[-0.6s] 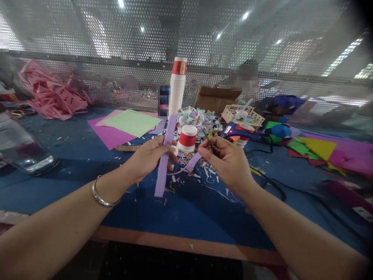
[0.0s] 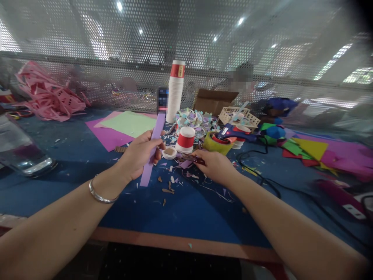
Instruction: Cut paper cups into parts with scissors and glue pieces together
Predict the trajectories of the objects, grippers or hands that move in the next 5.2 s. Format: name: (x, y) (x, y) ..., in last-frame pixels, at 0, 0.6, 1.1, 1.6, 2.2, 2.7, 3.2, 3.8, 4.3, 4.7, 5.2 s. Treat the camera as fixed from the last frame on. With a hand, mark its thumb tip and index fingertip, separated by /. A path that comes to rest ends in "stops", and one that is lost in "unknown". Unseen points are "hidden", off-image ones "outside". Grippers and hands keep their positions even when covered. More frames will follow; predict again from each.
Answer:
small dark scissors: (195, 159) (200, 154) (194, 161) (187, 168) (202, 154) (196, 156) (202, 149) (195, 158) (186, 153) (187, 153) (192, 154)
long purple paper strip: (152, 150) (151, 162) (152, 157) (155, 148) (122, 160) stops
shorter purple paper strip: (185, 164) hidden hidden (174, 170) (190, 172) (183, 157) (190, 149) (174, 137) (157, 129) (159, 130) (159, 132)
left hand: (164, 141)/(166, 135) (170, 146)/(175, 152) (171, 143)/(174, 152) (165, 133)/(168, 140) (169, 163)/(169, 160) (171, 154)/(174, 156) (183, 147)/(183, 151) (180, 146)/(176, 153) (169, 138)/(162, 142) (169, 137)/(163, 144) (169, 138)/(165, 146)
right hand: (197, 163)/(192, 160) (198, 154)/(191, 151) (188, 162)/(182, 158) (179, 172)/(175, 169) (193, 153)/(191, 154) (188, 159)/(185, 160) (195, 154)/(197, 164) (188, 162)/(186, 159) (187, 159)/(185, 159) (187, 159)/(186, 158) (188, 158)/(189, 160)

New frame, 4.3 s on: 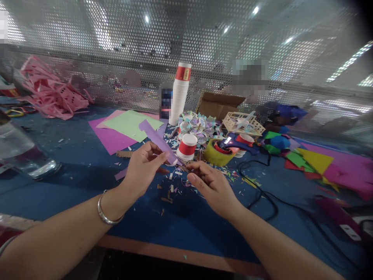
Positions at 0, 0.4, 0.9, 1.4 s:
small dark scissors: (186, 166) (187, 166) (192, 168) (195, 170)
shorter purple paper strip: (159, 142) (161, 144) (161, 146) (171, 155)
left hand: (170, 152)/(163, 154) (171, 151)/(164, 157) (170, 152)/(166, 159) (180, 162)/(175, 169)

